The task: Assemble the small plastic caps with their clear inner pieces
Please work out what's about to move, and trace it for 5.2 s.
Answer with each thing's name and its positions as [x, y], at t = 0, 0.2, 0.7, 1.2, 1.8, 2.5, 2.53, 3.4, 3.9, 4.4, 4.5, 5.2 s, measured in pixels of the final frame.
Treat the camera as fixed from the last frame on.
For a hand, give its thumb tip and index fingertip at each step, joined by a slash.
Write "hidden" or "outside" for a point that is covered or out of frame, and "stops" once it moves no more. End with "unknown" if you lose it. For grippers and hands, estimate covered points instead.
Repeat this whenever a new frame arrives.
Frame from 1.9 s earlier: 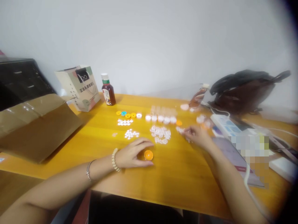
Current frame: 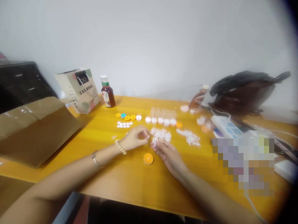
white plastic inner frame: [153, 144] [152, 144] [150, 146] [149, 148] [148, 149] [149, 146] [149, 146] [148, 149] [149, 149] [150, 146] stops
small white plastic gear: [148, 136] [143, 141] [145, 142] [147, 146] [147, 147] [148, 144] [148, 144] hidden hidden hidden hidden hidden
white plastic inner plate: hidden hidden hidden hidden hidden hidden hidden hidden [155, 132] [142, 132] [140, 134] [143, 137]
left hand: [148, 140]/[146, 140] [143, 142]/[141, 139] [143, 144]/[144, 139] [145, 147]/[150, 144] [146, 148]/[153, 146] [148, 145]/[148, 141] [148, 145]/[148, 142] [146, 141]/[149, 138] [154, 135]/[153, 135] [141, 132]/[140, 133] [139, 132]/[138, 134] [143, 140]/[145, 133]
right hand: [157, 142]/[156, 142] [155, 144]/[154, 145] [153, 146]/[153, 145] [152, 146]/[151, 147] [152, 147]/[151, 147] [152, 147]/[151, 147] [152, 147]/[151, 147] [150, 155]/[147, 151] [149, 154]/[150, 153] [151, 150]/[151, 154] stops

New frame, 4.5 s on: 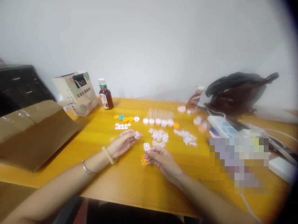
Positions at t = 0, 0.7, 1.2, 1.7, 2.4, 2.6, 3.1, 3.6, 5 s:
white plastic inner plate: [137, 135] [140, 138] [144, 147] [143, 148] [143, 149] [144, 146] [145, 144] [145, 144] [142, 143]
left hand: [136, 133]/[135, 135] [139, 141]/[142, 134] [144, 152]/[148, 145] [143, 152]/[147, 147] [141, 152]/[147, 148] [143, 151]/[149, 139] [145, 145]/[146, 141] [145, 145]/[145, 142] [144, 144]/[143, 142]
right hand: [147, 151]/[148, 154] [147, 150]/[148, 153] [145, 154]/[146, 156] [145, 155]/[146, 156] [146, 151]/[145, 156] [147, 149]/[146, 154] [147, 147]/[147, 150] [147, 148]/[148, 150] [145, 162]/[147, 150]

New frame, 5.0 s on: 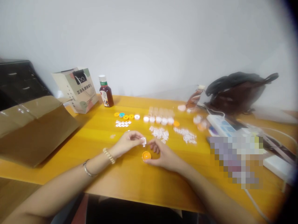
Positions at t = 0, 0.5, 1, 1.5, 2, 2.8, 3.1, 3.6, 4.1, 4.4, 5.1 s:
orange plastic cap: [147, 156] [147, 154] [147, 154] [147, 154] [149, 147] stops
white plastic inner frame: [144, 143] [146, 150] [147, 151] [147, 151] [147, 144] [147, 144] [148, 142] hidden hidden hidden hidden
white plastic inner plate: [143, 141] [146, 149] [147, 149] [147, 150] [147, 143] [147, 143] [148, 141] hidden hidden hidden hidden
clear plastic dome cover: hidden hidden hidden hidden hidden [150, 111] [145, 114] [147, 139] stops
left hand: [145, 142]/[144, 140] [147, 150]/[147, 149] [148, 151]/[147, 151] [148, 152]/[147, 152] [147, 143]/[146, 139] [153, 112]/[150, 111] [148, 115]/[147, 112] [145, 137]/[146, 130] [147, 141]/[149, 134] [146, 140]/[146, 135] [147, 142]/[147, 136]
right hand: [147, 159]/[148, 147] [145, 158]/[147, 151] [145, 158]/[147, 152] [145, 158]/[147, 152] [147, 151]/[147, 145] [148, 153]/[147, 145] [148, 151]/[147, 143] stops

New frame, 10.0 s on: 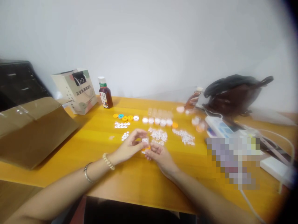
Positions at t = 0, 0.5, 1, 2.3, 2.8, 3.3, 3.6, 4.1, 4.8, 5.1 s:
left hand: [146, 143]/[146, 134] [144, 141]/[148, 139] [145, 142]/[144, 134] [145, 141]/[147, 132] [143, 138]/[147, 132] [143, 138]/[147, 131] [147, 144]/[149, 133] [146, 143]/[148, 134] [144, 150]/[151, 141] [144, 150]/[154, 143]
right hand: [145, 151]/[144, 148] [144, 152]/[143, 149] [145, 152]/[144, 148] [146, 150]/[145, 148] [145, 150]/[145, 148] [146, 151]/[145, 147] [145, 152]/[144, 150] [145, 152]/[145, 150] [148, 152]/[145, 146] [149, 151]/[146, 155]

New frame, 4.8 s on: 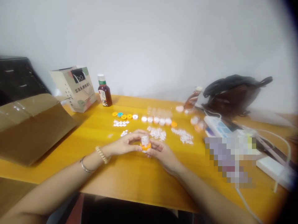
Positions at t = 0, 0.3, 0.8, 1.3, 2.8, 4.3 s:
orange plastic cap: [146, 147] [146, 147] [147, 145] [147, 147] hidden [192, 118]
left hand: [142, 148]/[150, 140] [143, 148]/[152, 141] [146, 148]/[151, 147] [146, 150]/[153, 146] unknown
right hand: [147, 150]/[143, 144] [148, 149]/[144, 153] [148, 150]/[144, 149] [149, 151]/[144, 148] [186, 116]/[191, 110] [158, 172]/[152, 157]

